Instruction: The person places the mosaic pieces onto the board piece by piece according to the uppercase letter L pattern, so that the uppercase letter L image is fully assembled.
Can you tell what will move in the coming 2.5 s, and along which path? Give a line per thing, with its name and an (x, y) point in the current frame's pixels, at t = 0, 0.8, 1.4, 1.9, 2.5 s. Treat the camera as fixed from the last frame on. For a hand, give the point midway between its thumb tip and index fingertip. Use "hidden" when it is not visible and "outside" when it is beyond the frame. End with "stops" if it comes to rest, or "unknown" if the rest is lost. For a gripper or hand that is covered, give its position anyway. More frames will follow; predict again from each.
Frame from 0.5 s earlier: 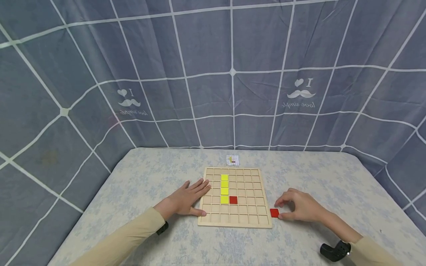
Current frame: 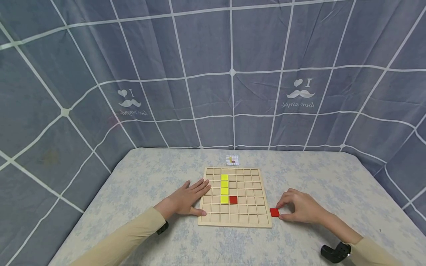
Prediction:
red square mosaic tile: (274, 213) (275, 204) (260, 193) (246, 194) hidden
right hand: (277, 215) (277, 206) (262, 195) (248, 197) unknown

